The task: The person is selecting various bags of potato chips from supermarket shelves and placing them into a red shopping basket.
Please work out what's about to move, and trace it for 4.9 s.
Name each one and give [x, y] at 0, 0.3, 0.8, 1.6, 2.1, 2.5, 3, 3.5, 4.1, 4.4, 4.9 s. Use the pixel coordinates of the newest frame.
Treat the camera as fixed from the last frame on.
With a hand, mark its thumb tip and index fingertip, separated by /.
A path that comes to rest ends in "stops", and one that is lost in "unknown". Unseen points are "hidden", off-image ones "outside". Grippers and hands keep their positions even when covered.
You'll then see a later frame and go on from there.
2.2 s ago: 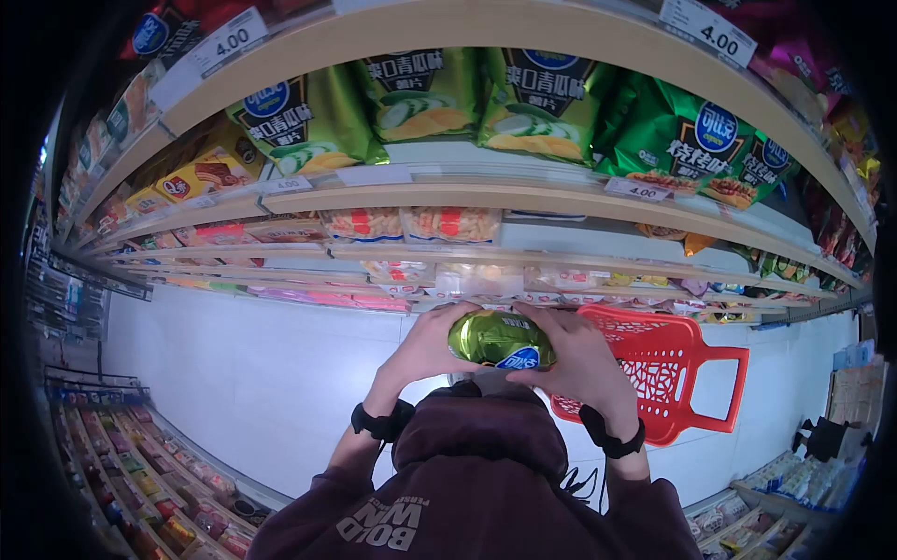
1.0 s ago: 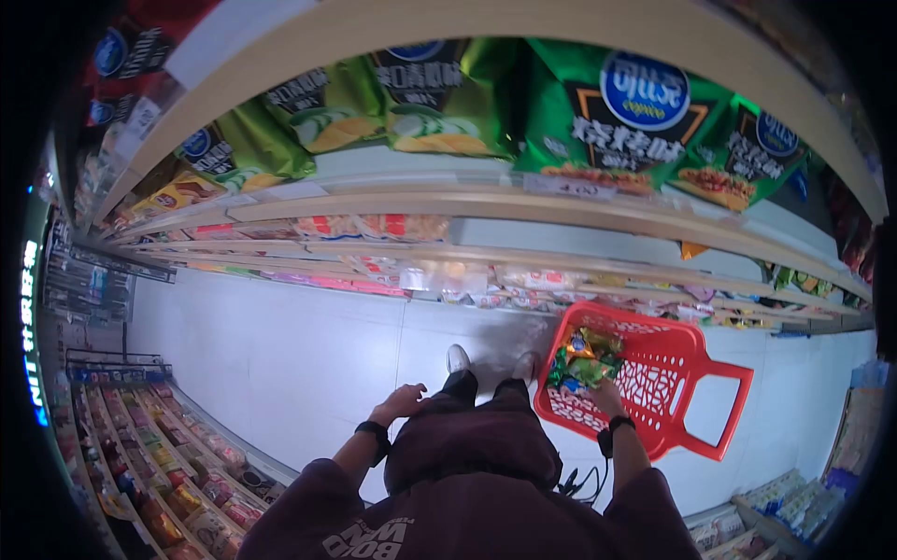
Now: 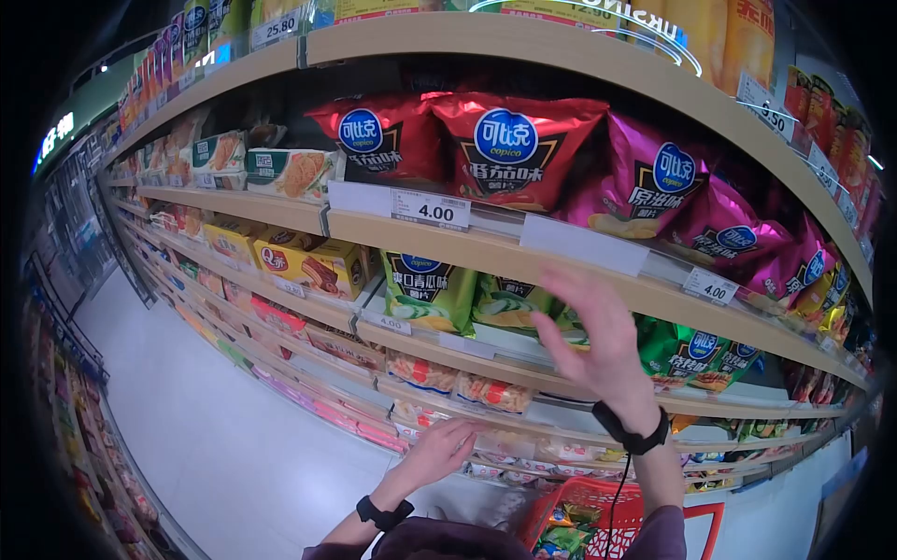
red tomato chip bag: [512, 147] [512, 147] [499, 154] [505, 165] [506, 172] [473, 203] [449, 332] [466, 382] [479, 410] [476, 405] [471, 408]
left hand: [474, 438]/[482, 429] [448, 471]/[457, 464] [444, 471]/[451, 462] [440, 284]/[412, 210] [484, 239]/[435, 158] [495, 279]/[460, 198] [444, 395]/[428, 339] [439, 423]/[437, 387] [466, 456]/[458, 400] [459, 434]/[454, 391] [449, 434]/[445, 390]
right hand: [546, 319]/[550, 284] [500, 169]/[500, 89] [524, 172]/[493, 105] [533, 182]/[533, 128] [545, 160]/[532, 140] [528, 182]/[524, 174] [475, 323]/[551, 229] [481, 409]/[502, 362] [483, 453]/[512, 394] [489, 433]/[512, 386] [501, 414]/[515, 380]

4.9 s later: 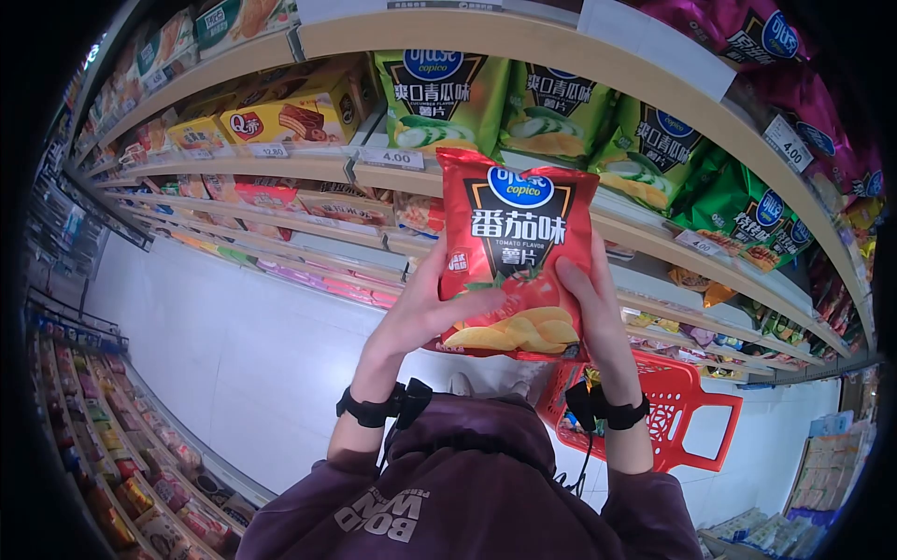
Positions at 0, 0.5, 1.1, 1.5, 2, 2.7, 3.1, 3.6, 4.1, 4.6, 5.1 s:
red tomato chip bag: [514, 255] [568, 224] [516, 252] [513, 263] [526, 263] [514, 247] [493, 242] [546, 235] [508, 317] [538, 391] [596, 403]
left hand: [493, 293]/[479, 233] [507, 308]/[497, 253] [502, 319]/[485, 240] [494, 270]/[474, 219] [483, 250]/[476, 217] [504, 294]/[493, 237] [501, 307]/[480, 237] [492, 294]/[484, 243] [500, 358]/[497, 293] [565, 405]/[570, 363] [503, 402]/[492, 393]
right hand: [560, 261]/[570, 216] [520, 334]/[547, 250] [531, 326]/[563, 253] [560, 272]/[570, 220] [584, 256]/[569, 229] [555, 285]/[575, 218] [531, 308]/[566, 222] [509, 326]/[563, 243] [551, 341]/[578, 279] [620, 388]/[626, 380] [642, 411]/[645, 410]

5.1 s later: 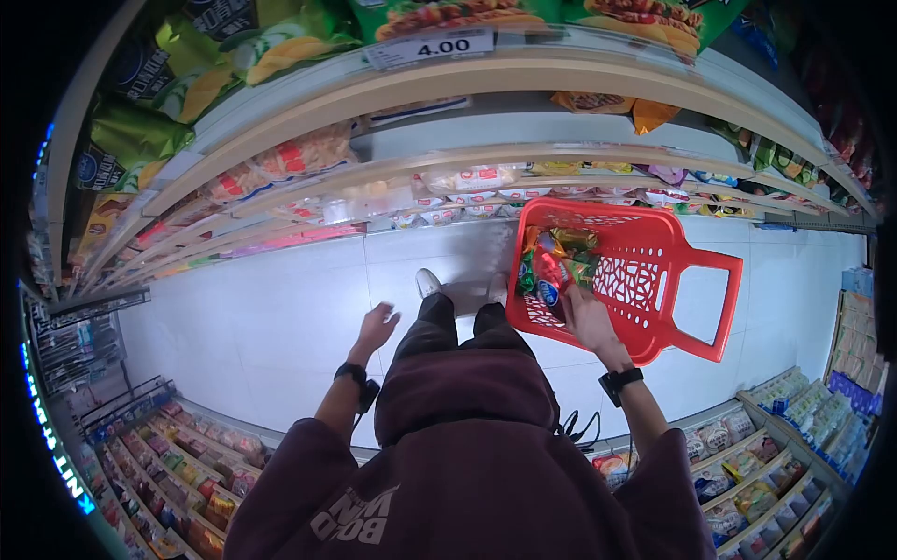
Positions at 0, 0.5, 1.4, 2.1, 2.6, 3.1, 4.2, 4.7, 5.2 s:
red tomato chip bag: [551, 277] [557, 253] [557, 253] [557, 253] [557, 253] [557, 253] hidden hidden hidden
pink original flavor chip bag: hidden hidden hidden hidden hidden [73, 348] [203, 302] [211, 299] [177, 299]
left hand: [401, 315]/[392, 307] [389, 370]/[381, 364] [366, 369]/[363, 374] [332, 321]/[333, 310] [131, 346]/[102, 334] [122, 367]/[69, 303] [164, 357]/[174, 301] [170, 352]/[176, 295] [182, 362]/[158, 308]
right hand: [565, 299]/[571, 297] [597, 278]/[604, 282] [167, 177]/[122, 184] unknown

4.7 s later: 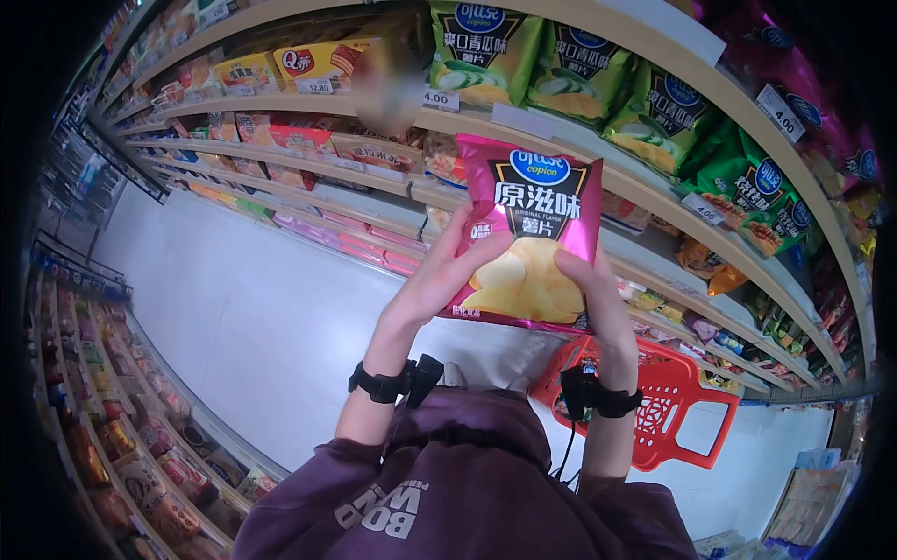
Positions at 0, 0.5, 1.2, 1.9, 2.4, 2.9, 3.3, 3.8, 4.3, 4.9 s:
pink original flavor chip bag: [527, 235] [498, 206] [517, 221] [520, 226] [513, 240] [513, 242] [510, 233] [506, 234] [517, 212] [502, 259]
left hand: [502, 238]/[484, 201] [495, 257]/[467, 192] [493, 262]/[480, 208] [485, 235]/[490, 226] [467, 228]/[480, 217] [469, 214]/[484, 230] [500, 266]/[493, 224] [497, 300]/[492, 218] [505, 277]/[482, 203] [485, 298]/[472, 249]
right hand: [556, 254]/[565, 211] [534, 255]/[580, 191] [542, 250]/[544, 212] [553, 234]/[571, 198] [568, 223]/[554, 207] [566, 226]/[548, 210] [557, 255]/[549, 207] [547, 276]/[551, 206] [485, 281]/[533, 215] [543, 266]/[533, 246]

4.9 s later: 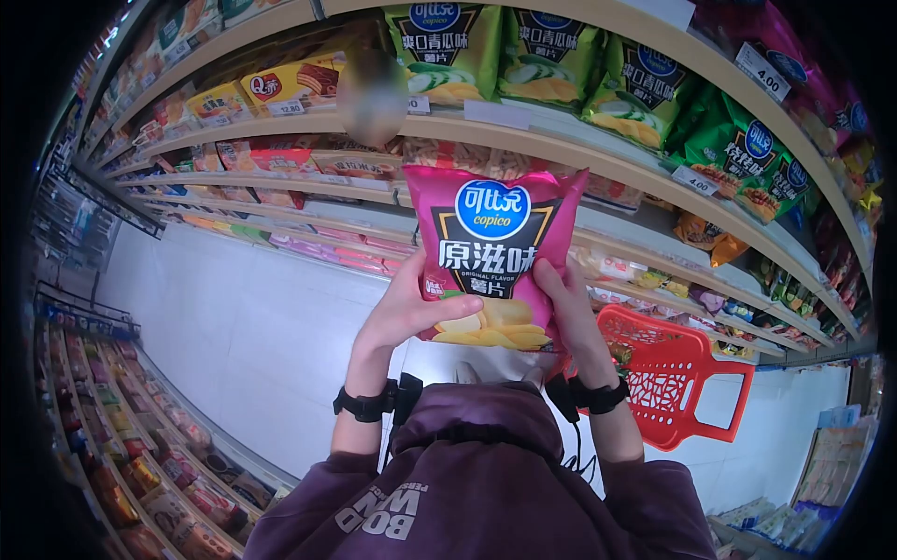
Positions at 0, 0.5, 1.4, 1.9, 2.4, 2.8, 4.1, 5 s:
pink original flavor chip bag: [491, 259] [510, 327] [646, 395] [638, 362] stops
pink original flavor chip bag: [782, 49] [782, 49] [782, 49] [782, 49] [782, 49] [782, 49] [742, 2] hidden
left hand: [474, 303]/[457, 254] [501, 359]/[496, 300] [463, 455]/[449, 453] [533, 404]/[522, 399] [533, 409]/[518, 404] [487, 441]/[478, 447] [430, 458]/[424, 460] unknown
right hand: [529, 264]/[518, 243] [544, 359]/[547, 289] [652, 393]/[664, 401] [639, 380]/[644, 378] [643, 400]/[645, 397] [680, 410]/[685, 402] unknown

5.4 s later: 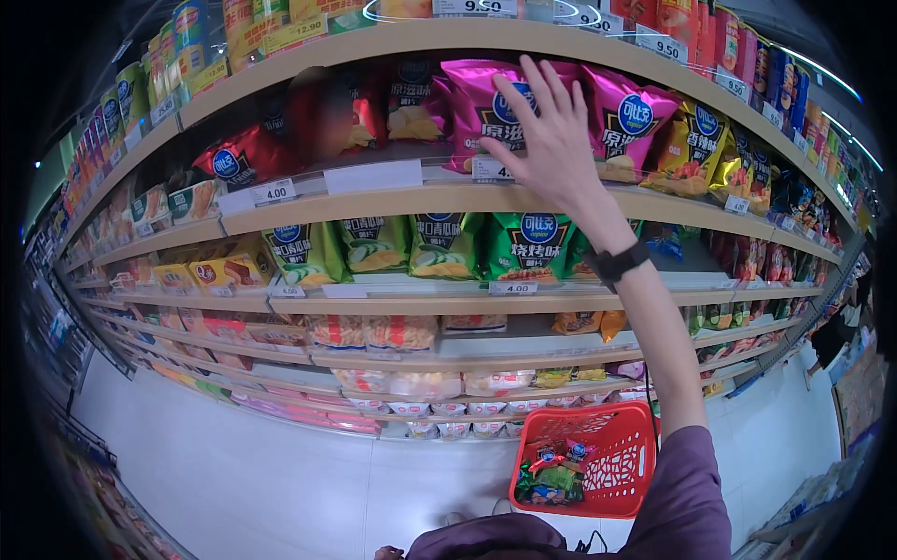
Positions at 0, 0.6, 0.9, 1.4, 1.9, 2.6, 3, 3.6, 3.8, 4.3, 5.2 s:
pink original flavor chip bag: [502, 116] [484, 121] [484, 117] [494, 118] stops
pink original flavor chip bag: [626, 126] [626, 126] [626, 126] [601, 123] [604, 125] [597, 146] stops
left hand: [402, 548]/[396, 549] [409, 552]/[402, 553] [409, 551]/[406, 552] [413, 541]/[407, 542] [421, 542]/[415, 543] [415, 540]/[409, 542] [416, 544]/[410, 546] [506, 538]/[498, 540] [518, 541]/[509, 543] [527, 535]/[517, 538] [473, 517]/[466, 521]
right hand: [493, 136]/[508, 77] [461, 113]/[473, 65] [478, 105]/[495, 67] [583, 113]/[603, 75] [597, 164]/[613, 116] [589, 514]/[596, 504] [654, 486]/[664, 468] [693, 460]/[702, 450] [703, 457]/[713, 447] [727, 456]/[736, 448] [732, 242]/[745, 221]

